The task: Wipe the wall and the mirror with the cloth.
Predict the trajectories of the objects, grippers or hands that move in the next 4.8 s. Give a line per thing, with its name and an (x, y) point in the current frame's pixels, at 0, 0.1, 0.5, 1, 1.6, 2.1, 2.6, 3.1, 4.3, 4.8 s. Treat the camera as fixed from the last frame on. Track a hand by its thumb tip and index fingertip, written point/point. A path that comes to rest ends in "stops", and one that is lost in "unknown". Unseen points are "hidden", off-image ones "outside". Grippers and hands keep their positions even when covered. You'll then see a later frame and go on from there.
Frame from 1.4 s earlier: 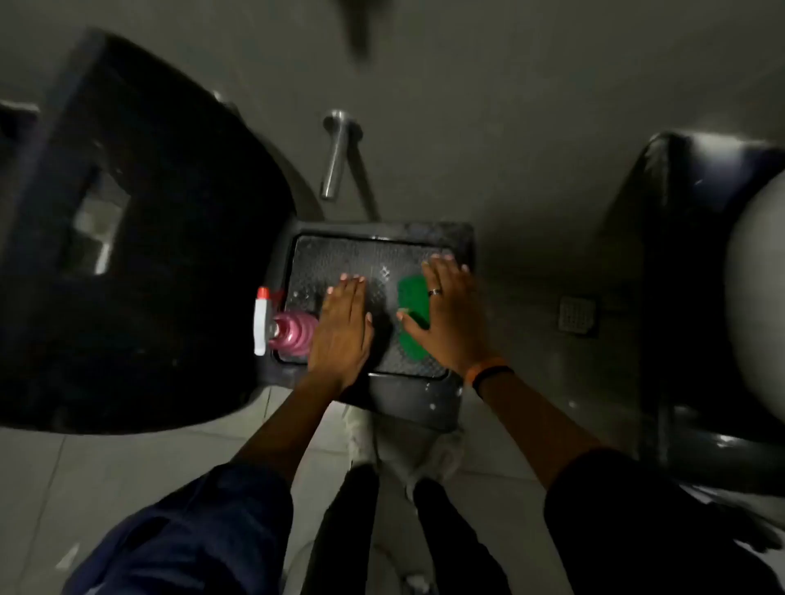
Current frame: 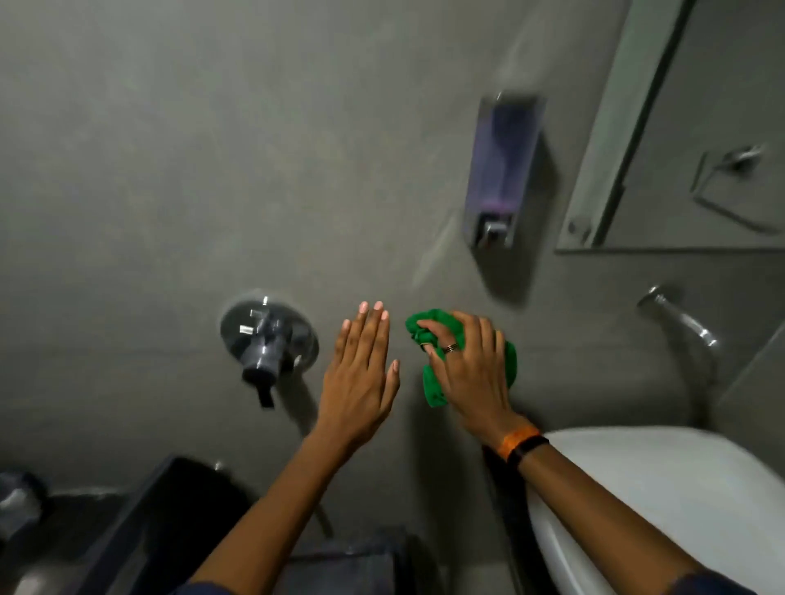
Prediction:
green cloth: (456, 356) (482, 295) (582, 6) outside outside outside outside outside outside (766, 237)
left hand: (393, 357)/(381, 312) (412, 291)/(395, 241) (466, 34)/outside outside outside outside outside outside outside outside
right hand: (433, 343)/(428, 318) (456, 271)/(454, 243) (526, 4)/outside outside outside outside outside outside outside outside

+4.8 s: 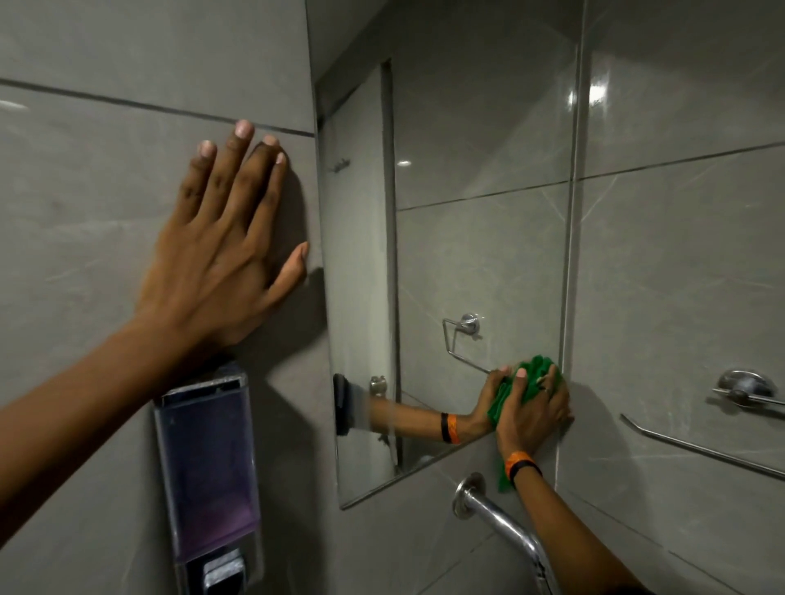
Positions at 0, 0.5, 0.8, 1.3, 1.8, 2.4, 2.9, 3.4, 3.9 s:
green cloth: (518, 402) (439, 429) (382, 450) (375, 362) (369, 117) outside outside outside outside
left hand: (306, 239)/(268, 140) (302, 239)/(270, 145) (291, 235)/(264, 145) (288, 227)/(258, 140) (281, 172)/(243, 80) (235, 58)/outside outside unknown
right hand: (526, 371)/(554, 371) (421, 412)/(461, 381) (340, 446)/(390, 389) (317, 340)/(358, 284) (297, 78)/(333, 17) outside outside outside outside

